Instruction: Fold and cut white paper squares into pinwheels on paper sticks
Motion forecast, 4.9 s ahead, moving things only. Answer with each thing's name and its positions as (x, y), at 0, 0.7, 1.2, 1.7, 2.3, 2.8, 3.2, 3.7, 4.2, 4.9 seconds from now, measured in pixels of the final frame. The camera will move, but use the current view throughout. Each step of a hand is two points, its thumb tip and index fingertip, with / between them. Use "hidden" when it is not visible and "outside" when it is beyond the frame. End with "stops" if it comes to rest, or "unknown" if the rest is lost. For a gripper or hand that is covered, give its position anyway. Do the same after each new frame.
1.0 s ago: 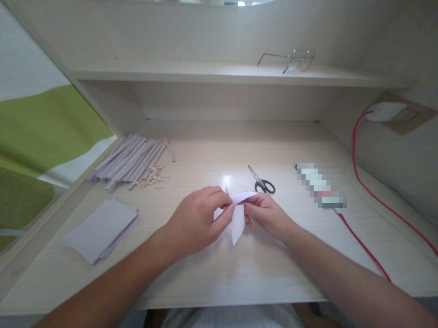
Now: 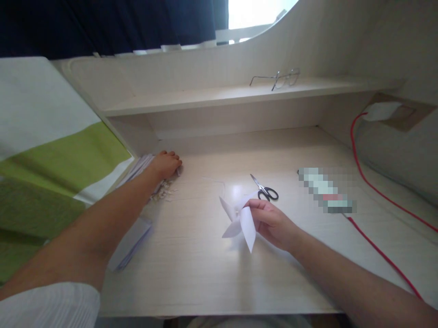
white paper pinwheel: (242, 217) (259, 185) (254, 183) (255, 183) (223, 161) (220, 161) (214, 158) (203, 157) (212, 146) hidden
rolled paper stick: (180, 169) (238, 175) (236, 192) (237, 195) (223, 205) (227, 208) (224, 195) (219, 192) (237, 177) hidden
left hand: (176, 167)/(179, 170) (232, 189)/(241, 182) (233, 200)/(241, 198) (234, 204)/(240, 200) (219, 190)/(225, 190) (224, 193)/(228, 189) (230, 199)/(233, 199) (223, 194)/(227, 192) (230, 200)/(232, 200) (238, 206)/(236, 207)
right hand: (243, 216)/(243, 218) (261, 188)/(261, 195) (257, 192)/(261, 201) (256, 194)/(261, 204) (243, 202)/(244, 207) (229, 227)/(233, 236) (232, 222)/(232, 226) (233, 220)/(232, 219) (256, 199)/(256, 204) unknown

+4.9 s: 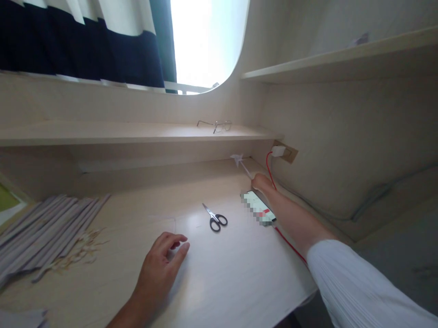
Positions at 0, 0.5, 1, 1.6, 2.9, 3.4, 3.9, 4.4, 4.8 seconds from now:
left hand: (189, 243)/(189, 244) (190, 244)/(190, 242) (188, 245)/(190, 243) (116, 283)/(107, 286) outside outside outside outside outside

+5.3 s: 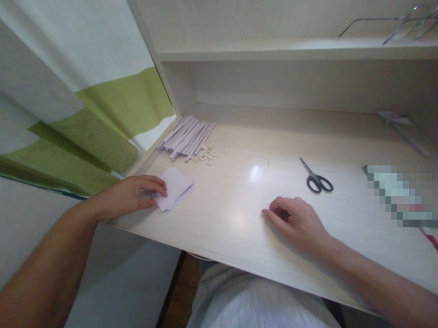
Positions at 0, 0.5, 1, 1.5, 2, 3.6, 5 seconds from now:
white paper square: (174, 186) (175, 184) (261, 188) (280, 185) (281, 185) (282, 180) (284, 203)
left hand: (161, 203)/(166, 198) (162, 196)/(163, 198) (240, 189)/(254, 186) (265, 187)/(268, 183) (286, 197)/(278, 190) unknown
right hand: (269, 210)/(274, 220) (267, 210)/(273, 220) (293, 187)/(281, 195) (294, 191)/(300, 192) (297, 188)/(297, 168) (307, 183)/(314, 162) (298, 195)/(295, 194)

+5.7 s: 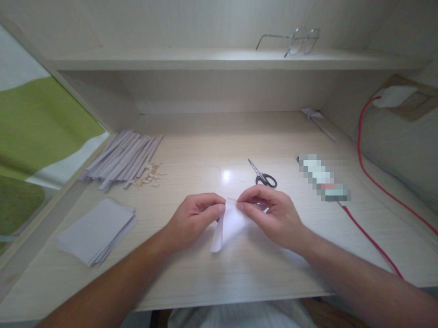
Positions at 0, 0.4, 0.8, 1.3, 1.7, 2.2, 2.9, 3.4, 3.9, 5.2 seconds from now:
white paper square: (229, 222) (231, 222) (231, 216) (230, 220) (231, 222) (231, 221) (234, 223) (234, 225) (233, 224) (233, 202)
left hand: (226, 207)/(232, 214) (229, 210)/(226, 219) (227, 205)/(226, 214) (228, 207)/(227, 215) (230, 208)/(228, 216) (231, 208)/(230, 213) (230, 210)/(231, 217) (231, 211)/(230, 216) (230, 208)/(230, 214) (218, 198)/(220, 200)
right hand: (241, 204)/(239, 206) (241, 205)/(239, 207) (239, 208)/(240, 202) (238, 209)/(241, 205) (237, 208)/(239, 206) (239, 204)/(241, 205) (240, 206)/(241, 207) (240, 209)/(241, 210) (240, 208)/(241, 207) (246, 190)/(246, 196)

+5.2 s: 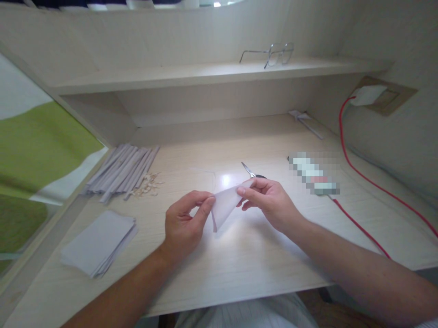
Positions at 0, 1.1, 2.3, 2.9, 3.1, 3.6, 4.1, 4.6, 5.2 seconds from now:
white paper square: (227, 203) (235, 201) (240, 211) (231, 207) (226, 228) (237, 231) (237, 233) stops
left hand: (212, 200)/(215, 202) (223, 205)/(223, 221) (228, 210)/(223, 231) (226, 205)/(225, 214) (221, 203)/(221, 203) (220, 209)/(221, 201) (227, 211)/(228, 207) (226, 208)/(225, 206) (228, 210)/(226, 211)
right hand: (237, 190)/(239, 196) (233, 200)/(231, 202) (236, 192)/(242, 202) (231, 205)/(244, 216) (227, 225)/(246, 230) (229, 213)/(231, 218) stops

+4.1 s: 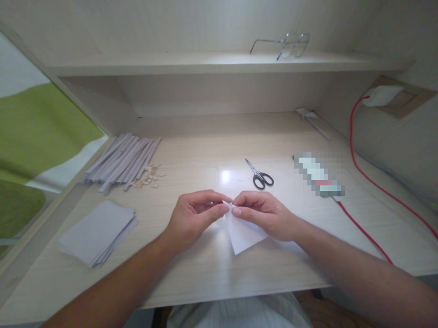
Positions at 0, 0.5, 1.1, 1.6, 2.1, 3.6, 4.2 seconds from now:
white paper square: (242, 231) (242, 231) (244, 231) (232, 217) (229, 213) (238, 226) (237, 228)
left hand: (232, 208)/(232, 204) (230, 205)/(229, 203) (232, 207)/(229, 208) (219, 194)/(215, 198) (216, 192)/(211, 192) (229, 205)/(224, 211) (228, 204)/(226, 212)
right hand: (233, 212)/(232, 217) (233, 208)/(231, 217) (233, 209)/(233, 218) (231, 212)/(233, 209) (235, 200)/(236, 211) (232, 208)/(232, 216) (230, 210)/(232, 219)

